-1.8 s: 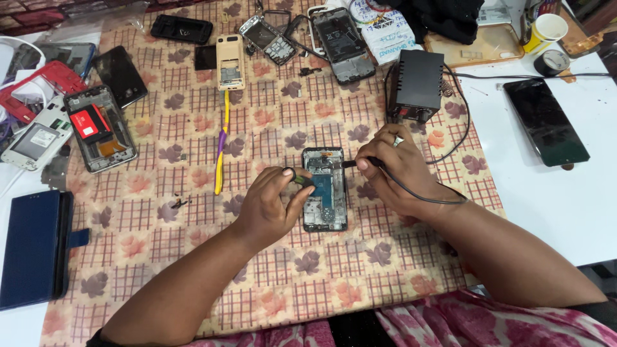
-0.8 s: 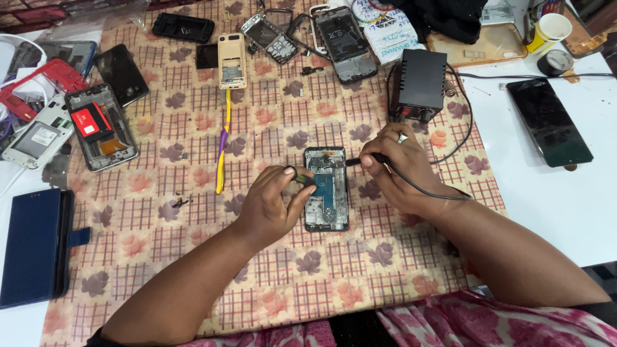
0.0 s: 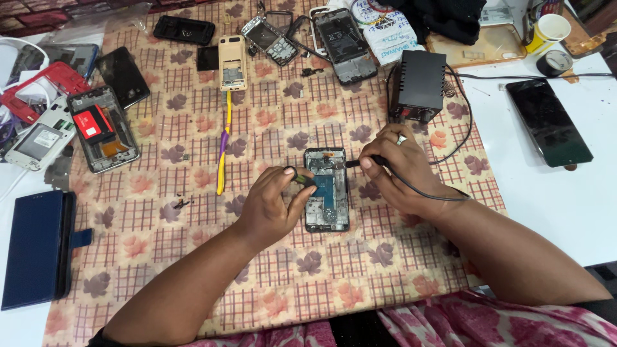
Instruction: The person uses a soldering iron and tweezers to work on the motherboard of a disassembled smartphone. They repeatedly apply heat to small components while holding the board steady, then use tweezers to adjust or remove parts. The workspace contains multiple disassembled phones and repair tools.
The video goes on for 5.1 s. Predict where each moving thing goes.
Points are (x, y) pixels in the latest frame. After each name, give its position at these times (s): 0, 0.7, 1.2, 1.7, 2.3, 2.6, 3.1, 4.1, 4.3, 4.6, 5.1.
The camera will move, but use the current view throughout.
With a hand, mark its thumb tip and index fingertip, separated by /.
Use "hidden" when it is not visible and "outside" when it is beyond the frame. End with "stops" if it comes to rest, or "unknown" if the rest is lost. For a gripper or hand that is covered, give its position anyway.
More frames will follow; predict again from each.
right hand: (364, 161)/(367, 156) (364, 158)/(367, 154) (366, 156)/(368, 152) (368, 154)/(369, 149) (373, 146)/(374, 147) stops

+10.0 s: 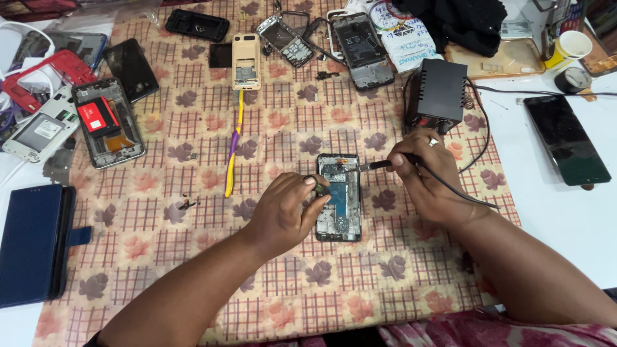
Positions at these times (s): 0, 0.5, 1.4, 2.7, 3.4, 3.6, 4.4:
right hand: (397, 158)/(396, 158) (394, 159)/(394, 156) (391, 160)/(394, 158) (386, 167)/(390, 164) (392, 160)/(396, 159) stops

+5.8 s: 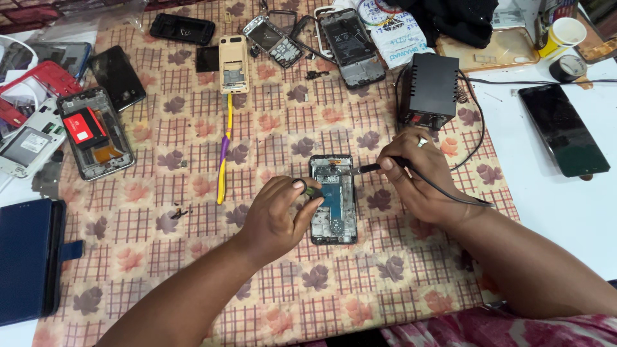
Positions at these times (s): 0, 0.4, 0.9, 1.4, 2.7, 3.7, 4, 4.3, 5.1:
black corded soldering iron: (373, 167) (371, 168) (372, 169) (372, 169) (375, 135) (382, 168) (384, 171) (385, 172) (376, 173)
green and black screwdriver: (310, 191) (311, 190) (311, 191) (313, 196) (291, 184) (290, 186) (290, 185) (292, 186) (295, 188)
left hand: (320, 202)/(302, 186) (321, 202)/(303, 186) (320, 202)/(304, 185) (322, 206)/(304, 188) (306, 196)/(276, 178) (305, 202)/(279, 177) (305, 201)/(277, 178) (307, 201)/(280, 179) (308, 203)/(284, 181)
right hand: (384, 162)/(384, 159) (382, 163)/(382, 159) (382, 163)/(383, 160) (384, 163)/(383, 158) (400, 121)/(391, 107) (401, 153)/(382, 143) (405, 165)/(391, 160) (407, 164)/(396, 165) (398, 167)/(390, 167)

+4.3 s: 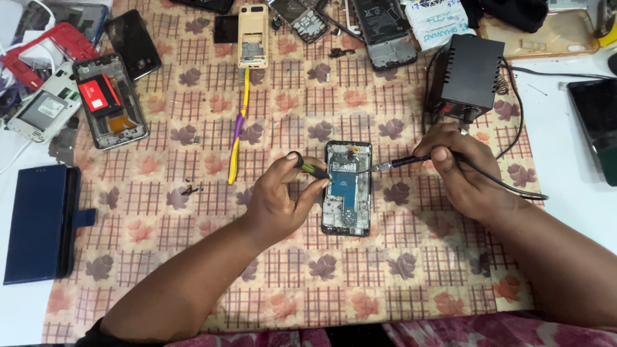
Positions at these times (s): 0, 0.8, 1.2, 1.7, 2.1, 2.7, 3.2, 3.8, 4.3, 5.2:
black corded soldering iron: (409, 160) (399, 161) (398, 162) (395, 162) (394, 162) (394, 163) (392, 164) (390, 164) stops
green and black screwdriver: (308, 169) (312, 171) (312, 170) (310, 171) (311, 173) (317, 177) stops
left hand: (323, 185)/(297, 160) (324, 188)/(301, 163) (325, 186)/(302, 161) (322, 187)/(297, 163) (322, 188)/(299, 164) (327, 191)/(308, 171) (329, 192)/(312, 170) (330, 190)/(309, 172) (331, 190)/(313, 174) (331, 189)/(314, 175)
right hand: (434, 154)/(422, 153) (424, 155)/(415, 155) (422, 157)/(413, 154) (419, 158)/(411, 157) (415, 159)/(409, 156) (412, 161)/(408, 158) (409, 162)/(405, 158) (405, 164)/(403, 161) (401, 168)/(401, 162) (399, 168)/(400, 163)

